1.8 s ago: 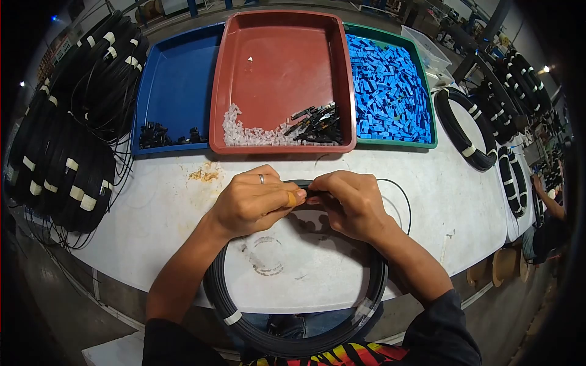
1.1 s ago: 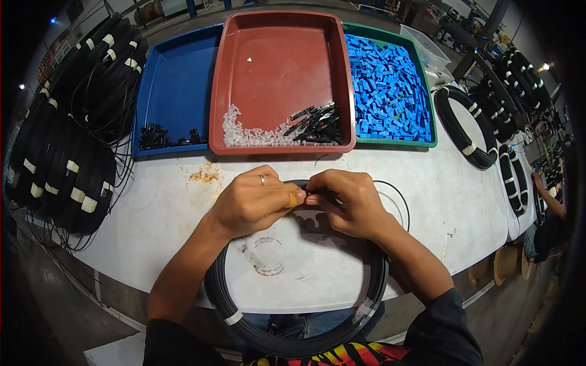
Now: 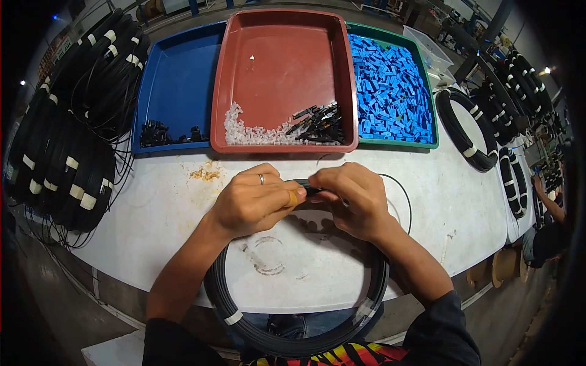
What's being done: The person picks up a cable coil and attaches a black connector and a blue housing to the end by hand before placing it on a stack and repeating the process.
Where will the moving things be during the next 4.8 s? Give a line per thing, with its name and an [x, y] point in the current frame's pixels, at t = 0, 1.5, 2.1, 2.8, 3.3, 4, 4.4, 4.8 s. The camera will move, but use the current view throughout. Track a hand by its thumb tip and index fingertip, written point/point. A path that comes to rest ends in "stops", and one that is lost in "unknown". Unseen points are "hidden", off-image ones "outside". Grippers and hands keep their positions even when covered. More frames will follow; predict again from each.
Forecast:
right hand: [321, 194]/[317, 183] [327, 198]/[323, 193] [324, 204]/[323, 193] [328, 201]/[323, 191] [326, 197]/[319, 190] [331, 197]/[321, 192] [325, 202]/[323, 196] [328, 203]/[320, 191]

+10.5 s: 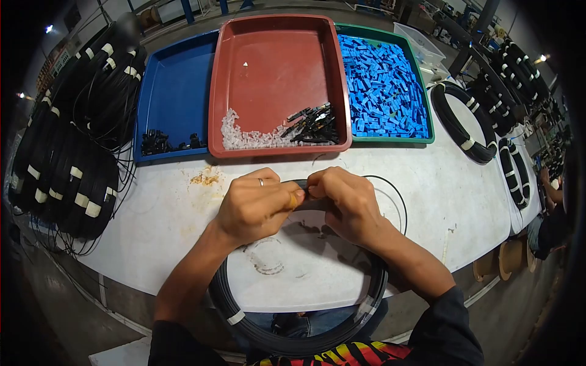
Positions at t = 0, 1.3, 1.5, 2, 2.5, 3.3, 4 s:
left hand: [299, 197]/[291, 200] [298, 197]/[288, 205] [298, 199]/[283, 208] [297, 199]/[293, 193] [292, 195]/[281, 203] [290, 199]/[285, 198] [272, 185]/[276, 167]
right hand: [323, 203]/[317, 194] [323, 198]/[317, 191] [324, 196]/[318, 193] [325, 197]/[314, 191] [319, 198]/[314, 191] [321, 193]/[314, 191] [314, 193]/[319, 156]

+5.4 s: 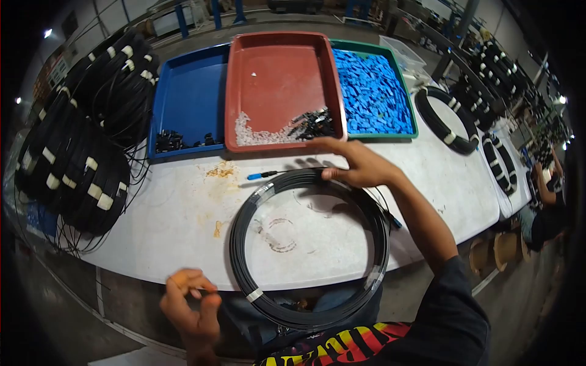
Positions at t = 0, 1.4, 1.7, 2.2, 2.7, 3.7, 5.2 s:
black cable coil with blue connectors: [309, 249] [315, 266] [318, 265] [318, 259] [319, 259] [317, 262] [335, 251]
left hand: [220, 286]/[199, 271] [309, 351]/outside [335, 339]/[360, 347] [332, 320]/[339, 308] [267, 197]/[272, 183] [276, 196]/[276, 193] [261, 261]/[245, 212]
right hand: [322, 176]/[308, 143] [395, 134]/[338, 126] [381, 189]/[354, 161] [311, 179]/[296, 164] [306, 173]/[301, 170] [396, 173]/[396, 175] [388, 276]/[406, 237]

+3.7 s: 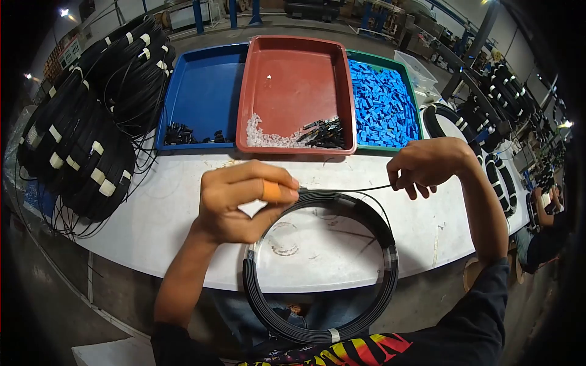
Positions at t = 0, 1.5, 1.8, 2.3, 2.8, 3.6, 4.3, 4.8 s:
black cable coil with blue connectors: [320, 267] [340, 256] [403, 204] [480, 129] [462, 133] [461, 132] [458, 135] [455, 132]
left hand: [287, 199]/[289, 196] [263, 262]/[251, 213] [344, 202]/[325, 160] [449, 106]/[444, 86] [438, 116]/[438, 98] [443, 121]/[432, 104] [436, 125]/[427, 109] [447, 117]/[430, 105]
right hand: [403, 187]/[402, 189] [387, 286]/[407, 250] [443, 251]/[457, 219] [503, 162]/[510, 147] [482, 155]/[489, 145] [480, 156]/[491, 161] [476, 159]/[484, 156] [475, 176]/[473, 177]

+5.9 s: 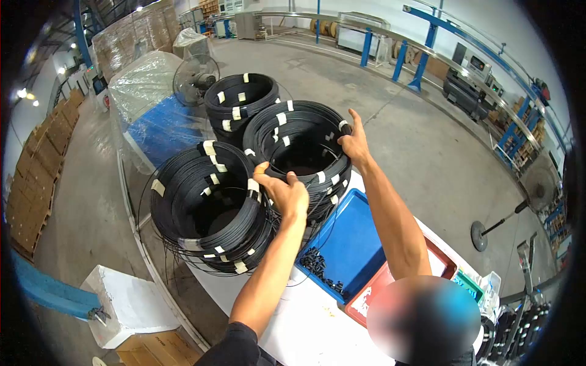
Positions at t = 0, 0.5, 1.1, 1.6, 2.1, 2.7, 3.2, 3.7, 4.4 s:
black cable coil with white tape: [299, 142] [359, 252] [318, 353] outside outside [321, 364] outside outside outside
left hand: [290, 172]/[262, 164] [317, 300]/[300, 274] [276, 354]/[279, 343] [292, 348]/[303, 334] [300, 340]/[300, 333] [275, 328]/[273, 321] [296, 339]/[302, 336] [305, 342]/[317, 332] [343, 341]/[358, 336]
right hand: [342, 141]/[351, 111] [429, 256]/[440, 236] outside outside outside/[377, 365] [363, 338]/[367, 335] [392, 343]/[395, 339] [400, 331]/[403, 327] [361, 334]/[364, 333]

